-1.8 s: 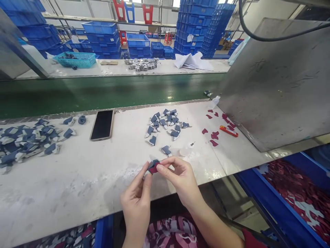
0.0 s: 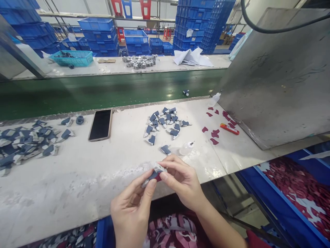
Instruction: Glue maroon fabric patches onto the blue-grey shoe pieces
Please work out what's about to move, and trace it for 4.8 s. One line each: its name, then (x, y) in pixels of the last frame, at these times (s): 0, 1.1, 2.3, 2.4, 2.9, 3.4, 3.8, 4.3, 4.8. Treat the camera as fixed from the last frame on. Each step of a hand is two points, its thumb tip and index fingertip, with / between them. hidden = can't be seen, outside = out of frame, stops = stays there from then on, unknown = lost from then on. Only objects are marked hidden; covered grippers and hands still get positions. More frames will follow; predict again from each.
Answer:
blue-grey shoe piece: (154, 174) (156, 169) (151, 180) (145, 176) (108, 162) stops
maroon fabric patch: (158, 177) (160, 169) (153, 176) (147, 174) (107, 163) stops
translucent glue bottle: (186, 149) (186, 149) (186, 149) (186, 149) (186, 149) (192, 161) (201, 165) (183, 164) (179, 163)
blue-grey shoe piece: (186, 92) (186, 92) (186, 92) (186, 92) (186, 92) (142, 90) (155, 138) (157, 164) (157, 163)
left hand: (156, 179)/(151, 171) (153, 176)/(151, 169) (150, 180)/(151, 172) (143, 178)/(143, 171) (121, 129)/(123, 118) (143, 95)/(138, 91) (144, 142)/(144, 144) (154, 168)/(154, 165) (154, 169)/(154, 165)
right hand: (162, 175)/(156, 164) (156, 172)/(154, 161) (153, 182)/(154, 162) (150, 189)/(157, 155) (183, 163)/(180, 157) (186, 163)/(187, 153) (190, 164)/(192, 153) (175, 162)/(176, 160) (172, 160)/(173, 158)

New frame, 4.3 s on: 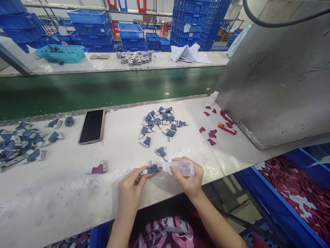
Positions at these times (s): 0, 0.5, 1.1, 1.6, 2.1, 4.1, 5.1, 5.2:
translucent glue bottle: (179, 168) (175, 166) (179, 168) (174, 167) (170, 168) (186, 147) stops
blue-grey shoe piece: (152, 169) (152, 168) (152, 168) (151, 169) (150, 169) hidden (170, 167) (170, 168)
maroon fabric patch: (211, 142) (211, 142) (211, 142) (211, 142) (211, 142) hidden (212, 173) (212, 176)
right hand: (171, 167)/(171, 164) (168, 164)/(168, 162) (172, 165)/(171, 166) (166, 166)/(167, 163) (163, 166)/(164, 164) (191, 155)/(199, 134) (214, 182)/(207, 174) (216, 183)/(206, 178)

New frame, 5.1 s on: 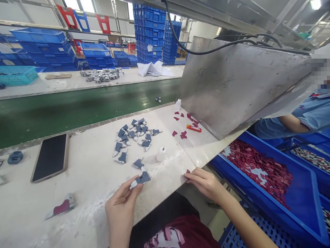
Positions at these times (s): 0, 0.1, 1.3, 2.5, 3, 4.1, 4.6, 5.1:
blue-grey shoe piece: (142, 179) (142, 179) (129, 191) (130, 194) (129, 194) (126, 206) (121, 205) (116, 193)
maroon fabric patch: (188, 172) (188, 175) (129, 195) (134, 194) (132, 197) (123, 204) (122, 202) (119, 196)
left hand: (141, 182)/(135, 176) (141, 183)/(135, 177) (132, 197)/(126, 188) (134, 199)/(126, 190) (134, 200)/(124, 192) (125, 206)/(127, 199) (122, 205)/(120, 196) (118, 197)/(115, 189)
right hand: (191, 179)/(183, 175) (192, 180)/(183, 178) (136, 190)/(137, 188) (137, 193)/(128, 189) (136, 190)/(128, 190) (135, 199)/(126, 203) (128, 202)/(124, 192) (123, 191)/(118, 187)

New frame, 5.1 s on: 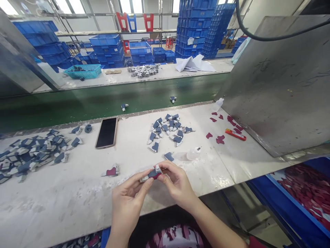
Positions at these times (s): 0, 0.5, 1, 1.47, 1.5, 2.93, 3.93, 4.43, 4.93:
translucent glue bottle: (193, 154) (193, 154) (193, 154) (193, 154) (193, 154) (193, 154) (204, 172) (188, 170) (189, 168)
blue-grey shoe piece: (153, 174) (150, 168) hidden hidden hidden (120, 186) (121, 182) stops
maroon fabric patch: (156, 177) (150, 172) hidden hidden hidden (120, 185) (121, 181) stops
blue-grey shoe piece: (124, 107) (124, 107) hidden hidden hidden hidden (148, 166) stops
blue-grey shoe piece: (173, 99) (173, 99) (173, 99) (160, 88) (161, 88) (93, 206) (168, 164) (167, 169) (167, 168)
left hand: (154, 178)/(151, 170) (130, 126)/(130, 124) unknown

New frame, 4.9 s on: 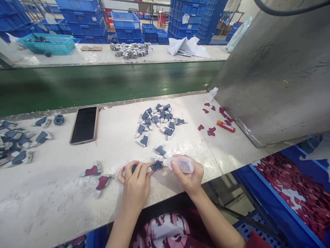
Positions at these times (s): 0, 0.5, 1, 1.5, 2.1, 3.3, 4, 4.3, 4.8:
translucent glue bottle: (180, 164) (182, 166) (179, 167) (173, 166) (181, 169) (184, 149) stops
blue-grey shoe piece: (156, 166) (155, 166) (156, 165) (155, 165) (156, 166) (138, 169) (153, 165) (152, 167) (151, 171)
maroon fabric patch: (211, 133) (211, 133) (211, 133) (211, 133) (211, 133) (212, 132) (164, 174) (157, 172) (156, 173)
left hand: (150, 169)/(152, 165) (149, 169)/(151, 165) (149, 170)/(152, 166) (149, 171)/(152, 166) (150, 170)/(151, 166) (136, 171)/(134, 164) (154, 179)/(144, 165) (155, 182)/(145, 168) (154, 182)/(145, 171)
right hand: (172, 162)/(173, 158) (176, 163)/(175, 161) (171, 165)/(172, 161) (166, 166)/(167, 162) (175, 166)/(173, 165) (211, 131)/(209, 130) (169, 173)/(170, 172) (163, 173)/(162, 172) (163, 178)/(160, 172)

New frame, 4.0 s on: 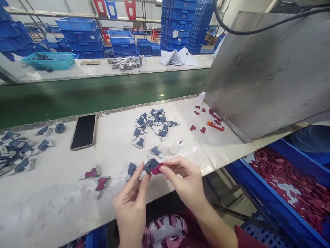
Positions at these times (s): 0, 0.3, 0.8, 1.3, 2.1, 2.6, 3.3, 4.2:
blue-grey shoe piece: (150, 166) (149, 168) (148, 171) (151, 175) (153, 174) (148, 170) (150, 188) (153, 183)
maroon fabric patch: (157, 169) (152, 168) (151, 170) (154, 178) (153, 172) (152, 169) (150, 186) (152, 181)
left hand: (149, 174)/(140, 164) (150, 177)/(141, 166) (149, 177)/(141, 169) (156, 180)/(147, 171) (155, 179)/(151, 175) (148, 178)/(143, 170) (149, 189)/(148, 181) (149, 179)/(152, 174)
right hand: (161, 167)/(162, 166) (156, 167)/(155, 167) (157, 172)/(153, 165) (157, 176)/(153, 169) (157, 176)/(154, 169) (150, 172)/(147, 167) (155, 185)/(150, 184) (158, 181)/(153, 186)

